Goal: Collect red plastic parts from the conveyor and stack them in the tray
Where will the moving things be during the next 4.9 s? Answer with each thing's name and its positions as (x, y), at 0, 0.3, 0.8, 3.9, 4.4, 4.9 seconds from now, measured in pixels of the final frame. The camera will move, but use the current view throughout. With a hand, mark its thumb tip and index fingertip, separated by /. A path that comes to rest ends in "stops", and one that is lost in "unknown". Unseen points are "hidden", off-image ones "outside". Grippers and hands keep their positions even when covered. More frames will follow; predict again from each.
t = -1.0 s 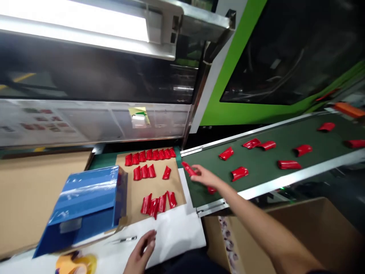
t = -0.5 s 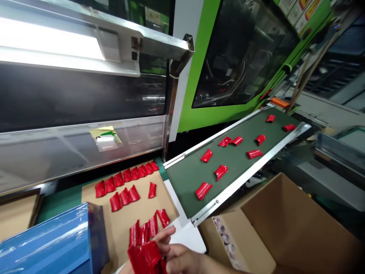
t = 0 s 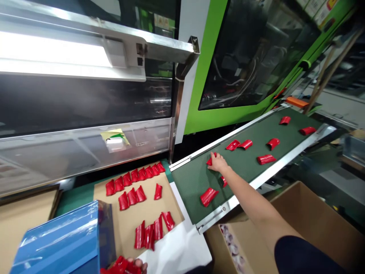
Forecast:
red plastic half shell: outside outside outside (147, 193) stops
red plastic half shell: (212, 160) (196, 169) outside (149, 192) stops
red plastic half shell: (209, 196) (209, 196) (209, 196) (204, 201) (161, 264) outside
right hand: (208, 166)/(212, 151) (195, 180)/(197, 161) outside (201, 212)/(208, 191) outside/(169, 231) outside

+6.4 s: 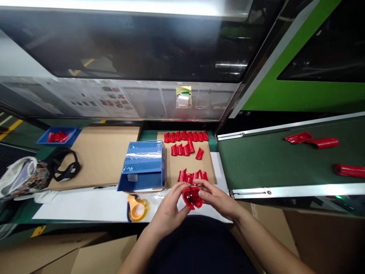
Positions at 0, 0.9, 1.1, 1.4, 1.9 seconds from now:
red plastic half shell: (188, 197) (191, 202) (191, 206) (190, 208) (193, 204)
red plastic half shell: (196, 197) (197, 202) (198, 205) stops
right hand: (199, 192)/(194, 183) (203, 202)/(197, 181) (204, 207)/(199, 180) (206, 210)/(202, 180) (204, 210)/(199, 182)

